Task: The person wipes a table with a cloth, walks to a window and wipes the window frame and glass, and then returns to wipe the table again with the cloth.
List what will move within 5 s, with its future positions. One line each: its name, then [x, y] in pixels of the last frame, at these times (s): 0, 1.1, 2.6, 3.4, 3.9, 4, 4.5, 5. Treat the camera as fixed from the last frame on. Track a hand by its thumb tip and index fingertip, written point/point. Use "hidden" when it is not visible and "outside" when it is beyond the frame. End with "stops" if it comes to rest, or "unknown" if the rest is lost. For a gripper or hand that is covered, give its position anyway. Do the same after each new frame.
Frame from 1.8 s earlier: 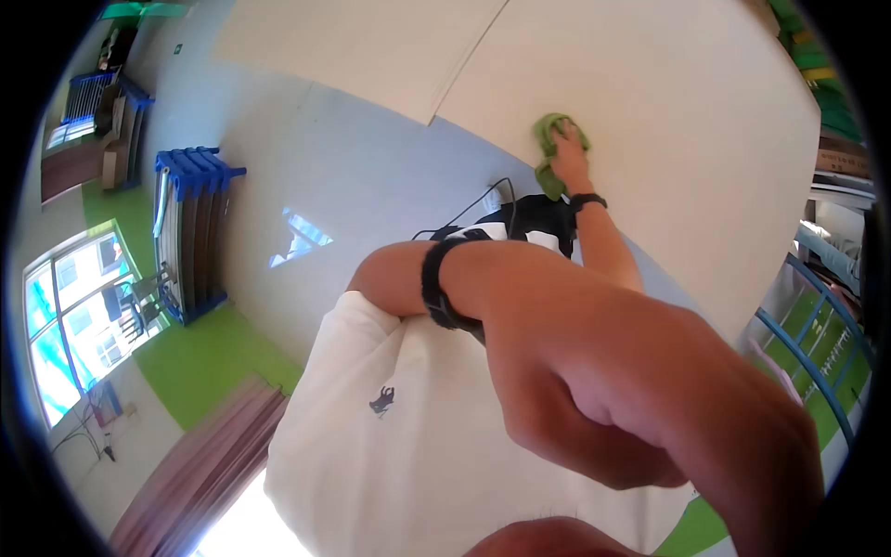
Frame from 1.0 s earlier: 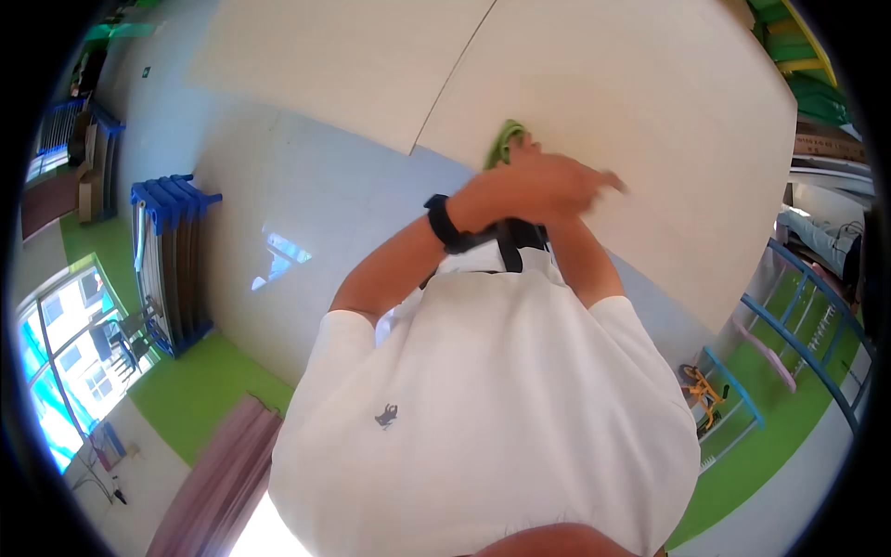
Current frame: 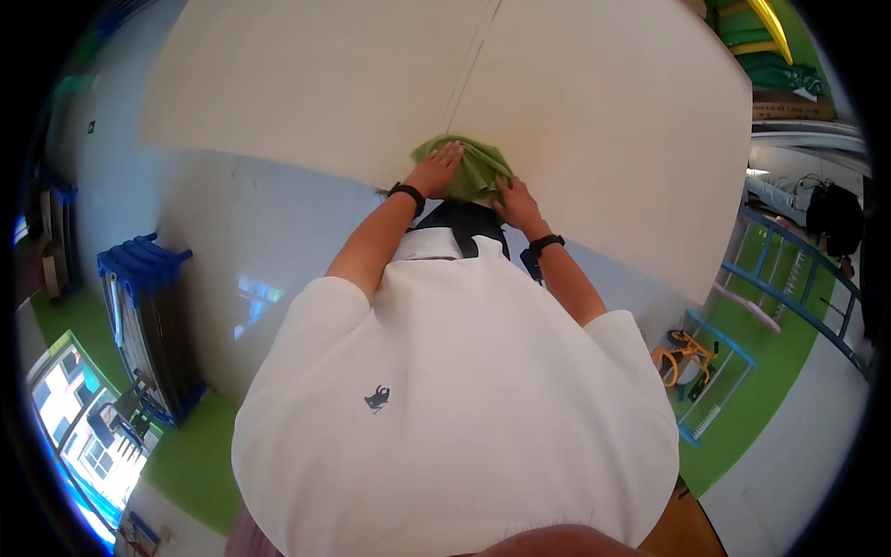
green cloth: [469, 166] [390, 162] [359, 138] [393, 163] [318, 157] [325, 160] [315, 153] [345, 159]
left hand: [447, 189]/[463, 148] [369, 178]/[369, 147] [356, 152]/[354, 127] [386, 189]/[404, 164] [309, 174]/[310, 146] [319, 178]/[321, 148] [293, 189]/[298, 162] [318, 175]/[337, 152]
right hand: [495, 201]/[498, 174] [443, 189]/[445, 156] [382, 157]/[403, 141] [399, 201]/[414, 184] [340, 187]/[356, 163] [346, 187]/[365, 165] [333, 151]/[352, 139] [383, 188]/[392, 184]

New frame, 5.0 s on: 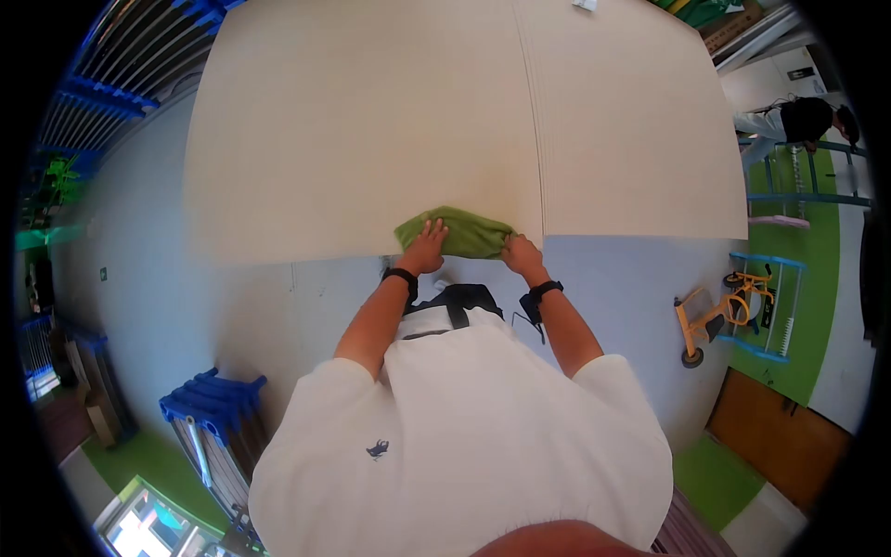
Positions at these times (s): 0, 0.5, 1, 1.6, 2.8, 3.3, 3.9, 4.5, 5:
green cloth: [458, 233] [409, 215] [416, 200] [357, 191] [392, 219] [273, 233] [288, 225] [264, 214] [302, 205]
left hand: [435, 256]/[445, 229] [408, 208]/[410, 183] [408, 204]/[411, 173] [348, 192]/[336, 172] [361, 245]/[379, 225] [256, 260]/[257, 233] [275, 254]/[277, 232] [241, 239]/[242, 220] [278, 231]/[275, 198]
right hand: [508, 248]/[510, 242] [436, 259]/[438, 254] [430, 254]/[445, 223] [375, 232]/[370, 213] [416, 229]/[428, 227] [296, 248]/[301, 234] [301, 222]/[301, 206] [286, 201]/[283, 182] [328, 218]/[332, 207]

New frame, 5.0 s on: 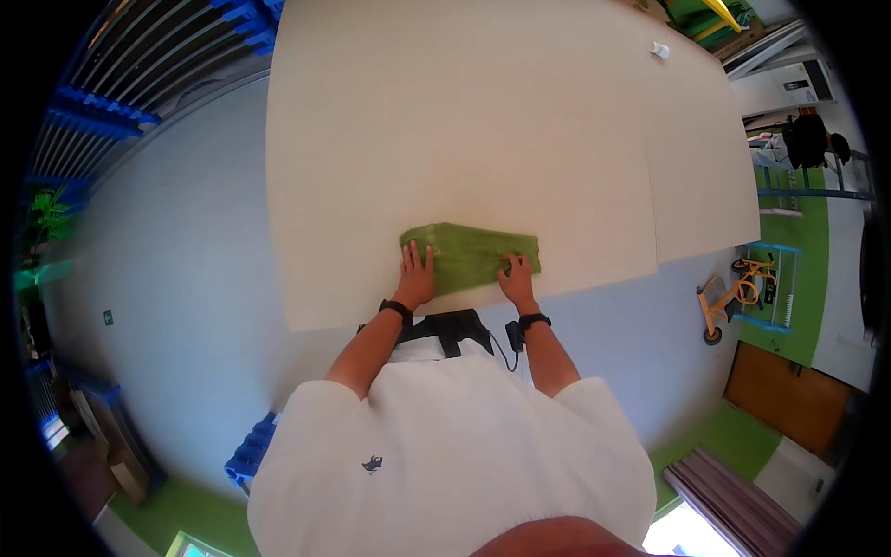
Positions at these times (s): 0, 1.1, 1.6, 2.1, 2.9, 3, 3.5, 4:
green cloth: [466, 256] [320, 298] [321, 290] [317, 273] [310, 323] [309, 326] [311, 313] [307, 289]
left hand: [432, 284]/[427, 248] [310, 326]/[302, 287] [312, 331]/[312, 305] [308, 312]/[306, 290] [283, 338]/[285, 334] [278, 338]/[279, 332] [282, 324]/[288, 310] [272, 269]/[279, 268]
right hand: [502, 270]/[506, 258] [337, 320]/[333, 298] [331, 344]/[324, 315] [323, 319]/[320, 300] [303, 342]/[308, 333] [300, 343]/[308, 335] [299, 329]/[318, 315] [290, 314]/[302, 298]

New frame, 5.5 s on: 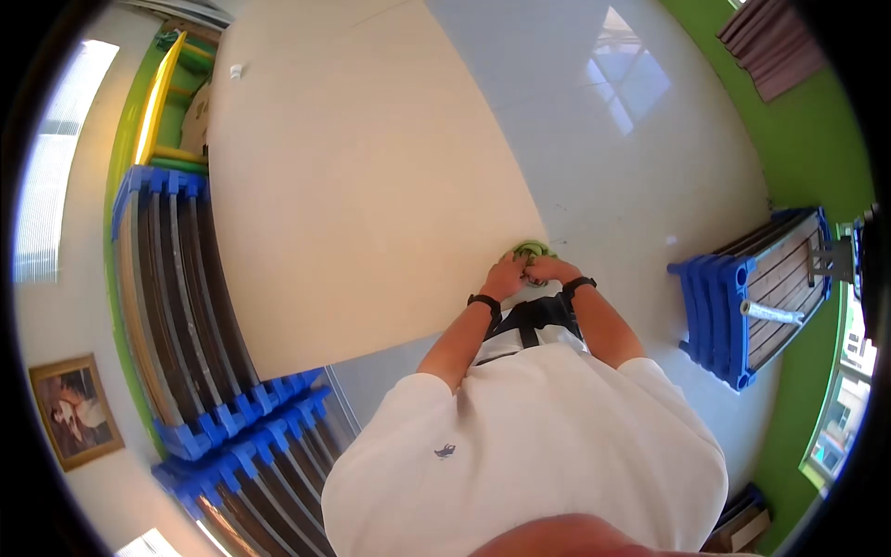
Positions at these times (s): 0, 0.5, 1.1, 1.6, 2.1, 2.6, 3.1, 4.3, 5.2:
green cloth: [530, 258] [378, 270] [419, 283] [352, 293] [356, 285] [424, 264] [413, 263] [352, 295] [321, 303]
left hand: [524, 279]/[531, 259] [365, 286]/[353, 288] [407, 305]/[399, 294] [344, 312]/[340, 316] [379, 320]/[377, 302] [377, 338]/[372, 314] [389, 335]/[382, 318] [337, 323]/[341, 305] [332, 327]/[331, 305]
right hand: [526, 272]/[530, 281] [494, 288]/[505, 282] [492, 293]/[508, 278] [489, 303]/[501, 289] [417, 303]/[403, 280] [427, 297]/[427, 257] [412, 304]/[411, 273] [368, 333]/[369, 309] [365, 327]/[359, 308]

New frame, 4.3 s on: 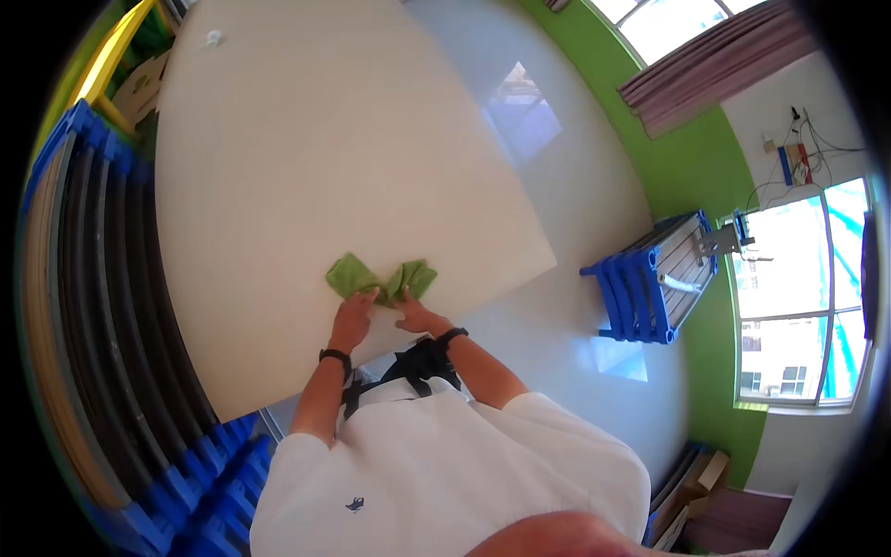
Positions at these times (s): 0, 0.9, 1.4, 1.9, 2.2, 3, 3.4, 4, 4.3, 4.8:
green cloth: [381, 281] [328, 299] [309, 293] [226, 338] [287, 331] [256, 347] [230, 358] [305, 344] [383, 309] [341, 329]
left hand: [363, 316]/[376, 291] [346, 326]/[342, 301] [319, 315]/[307, 298] [255, 364]/[240, 352] [291, 347]/[287, 338] [271, 369]/[259, 336] [242, 365]/[206, 349] [325, 357]/[321, 340] [386, 306]/[380, 287] [350, 350]/[334, 331]
right hand: [398, 325]/[391, 301] [396, 318]/[380, 301] [592, 493]/[598, 497] unknown

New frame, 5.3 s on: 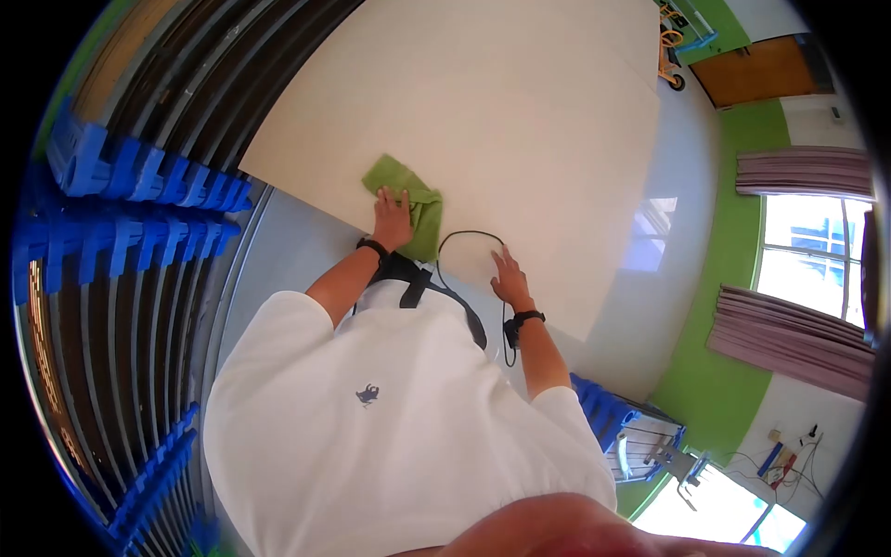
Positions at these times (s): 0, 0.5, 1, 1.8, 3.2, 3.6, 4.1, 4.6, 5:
green cloth: [409, 205] [374, 188] [345, 182] [518, 277] [606, 278] [600, 265] [590, 294] [610, 250] [609, 216]
left hand: [406, 224]/[397, 190] [378, 203]/[358, 179] [333, 196]/[322, 168] [465, 278]/[487, 262] [596, 290]/[603, 268] [582, 296]/[583, 272] [589, 317]/[582, 303] [616, 266]/[604, 253] [616, 240]/[611, 225]
right hand: [494, 278]/[496, 250] [392, 227]/[400, 216] [441, 274]/[451, 270] [508, 309]/[517, 283] [604, 290]/[603, 279] [602, 288]/[598, 276] [602, 313]/[593, 304] [628, 263]/[617, 254] [606, 229]/[594, 222]

